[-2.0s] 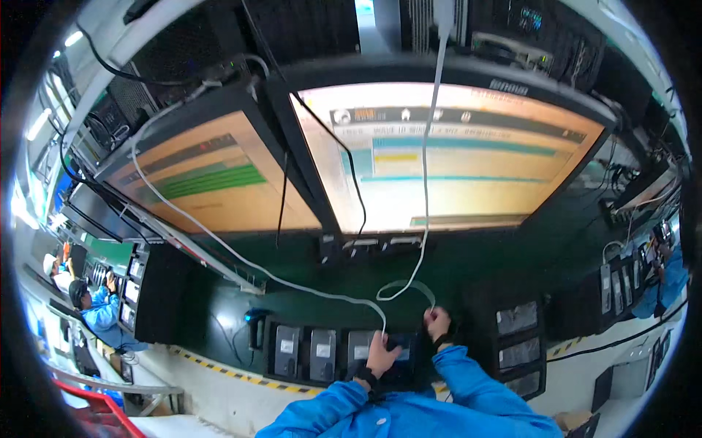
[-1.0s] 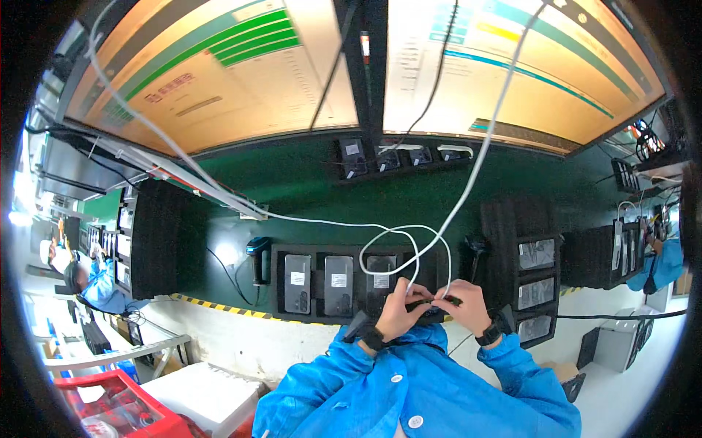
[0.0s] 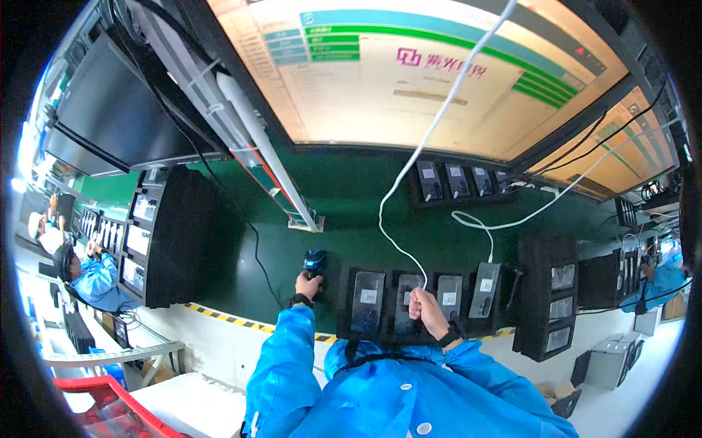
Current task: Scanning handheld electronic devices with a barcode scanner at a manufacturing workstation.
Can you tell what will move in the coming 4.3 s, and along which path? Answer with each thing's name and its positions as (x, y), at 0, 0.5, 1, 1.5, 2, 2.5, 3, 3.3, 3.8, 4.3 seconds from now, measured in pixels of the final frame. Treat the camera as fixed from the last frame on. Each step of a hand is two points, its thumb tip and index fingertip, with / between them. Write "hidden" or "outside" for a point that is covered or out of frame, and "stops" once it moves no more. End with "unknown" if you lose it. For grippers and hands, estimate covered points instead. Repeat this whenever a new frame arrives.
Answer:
gray smartphone with white label: (367, 302) (367, 302) (367, 302) (367, 302) (370, 303) (370, 299) (378, 286) stops
white USB cable: (408, 166) (408, 185) (390, 171) (385, 156) (402, 157) (360, 177) (360, 177) (360, 177) (360, 177) hidden
blue and black barcode scanner: (314, 266) (356, 309) (334, 307) (320, 266) (320, 266) (320, 266) (320, 266) hidden hidden hidden
left hand: (315, 276)/(310, 274) (358, 328)/(354, 326) (337, 325)/(335, 325) (354, 291)/(348, 276) (371, 305)/(369, 294) (368, 289)/(365, 279) (420, 344)/(422, 338) (475, 376)/(475, 370) (525, 408)/(524, 404) (577, 362)/(575, 361)
right hand: (415, 287)/(411, 304) (399, 286)/(393, 297) (371, 284)/(375, 294) (388, 280)/(391, 289) (380, 291)/(379, 289) (397, 298)/(399, 286) (450, 394)/(443, 394) (430, 418)/(425, 419) (476, 420)/(472, 418) (513, 420)/(508, 419)

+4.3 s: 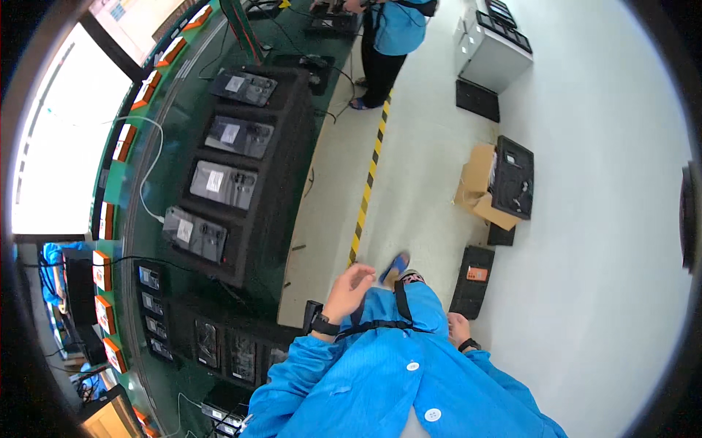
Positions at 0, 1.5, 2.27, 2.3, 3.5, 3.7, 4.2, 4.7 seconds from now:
black barcode scanner: (314, 62) (314, 62) hidden hidden hidden hidden (306, 100) (293, 115)
left hand: (371, 279)/(373, 273) (226, 188)/(212, 191) (211, 222)/(185, 234) (211, 223)/(185, 235) (207, 235)/(179, 241) (206, 244)/(180, 248) (206, 245)/(181, 249) (205, 231)/(179, 238)
right hand: (449, 315)/(445, 316) (249, 98)/(237, 99) (224, 163)/(219, 168) (222, 156)/(214, 159) (234, 72)/(233, 77) (270, 64)/(271, 70) (292, 104)/(296, 101) (277, 107)/(273, 104)

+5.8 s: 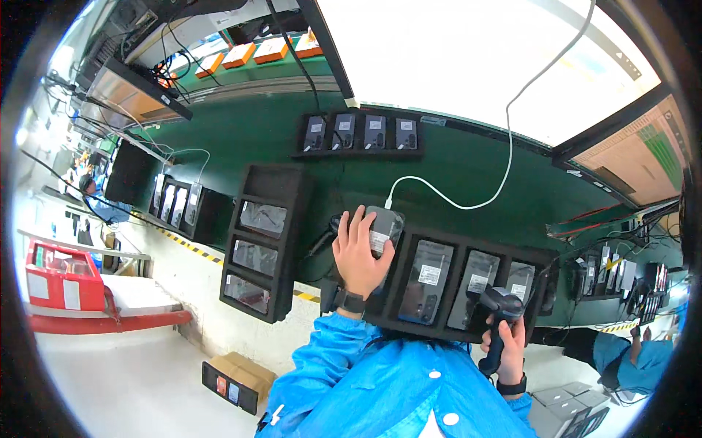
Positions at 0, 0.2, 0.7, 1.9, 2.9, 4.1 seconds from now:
gray smartphone with white label: (474, 288) (474, 288) (474, 288) (474, 288) (481, 296) (488, 274)
white USB cable: (510, 142) (510, 142) (510, 142) (510, 142) (510, 142) (526, 123)
black barcode scanner: (500, 313) (501, 312) (496, 313) (554, 291) hidden hidden
left hand: (386, 242)/(372, 214) (386, 243)/(373, 214) (378, 244)/(367, 216) (411, 266)/(407, 241) (480, 280)/(481, 259) (408, 275)/(404, 257)
right hand: (502, 322)/(505, 309) (502, 322)/(505, 308) (495, 325)/(500, 312) (548, 300)/(555, 289) (553, 271)/(545, 272) (426, 260)/(418, 253)

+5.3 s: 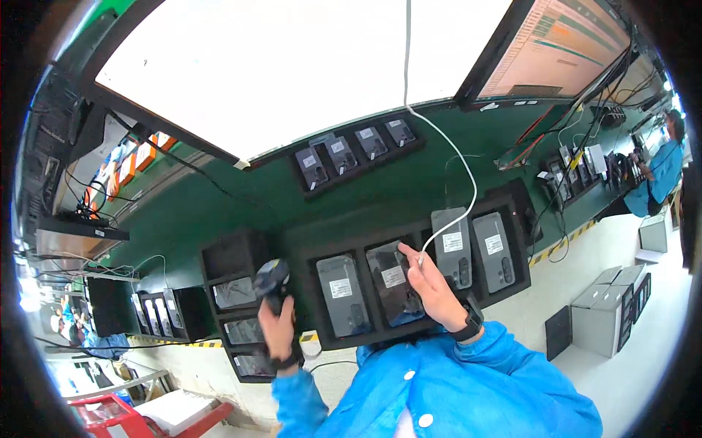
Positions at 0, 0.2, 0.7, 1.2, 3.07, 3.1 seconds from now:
white USB cable: (422, 118) (421, 110) (389, 107) (393, 104) (447, 125) (447, 125)
black barcode scanner: (273, 285) (328, 319) (379, 309) (361, 309) (279, 296) (279, 296)
left hand: (292, 302)/(285, 295) (345, 343)/(336, 332) (392, 330)/(377, 321) (365, 329)/(353, 318) (336, 368)/(319, 359) (333, 373)/(318, 365)
right hand: (403, 275)/(403, 253) (412, 257)/(403, 256) (404, 257)/(403, 255) (396, 252)/(404, 256) (406, 220)/(403, 198) (406, 227)/(403, 204)

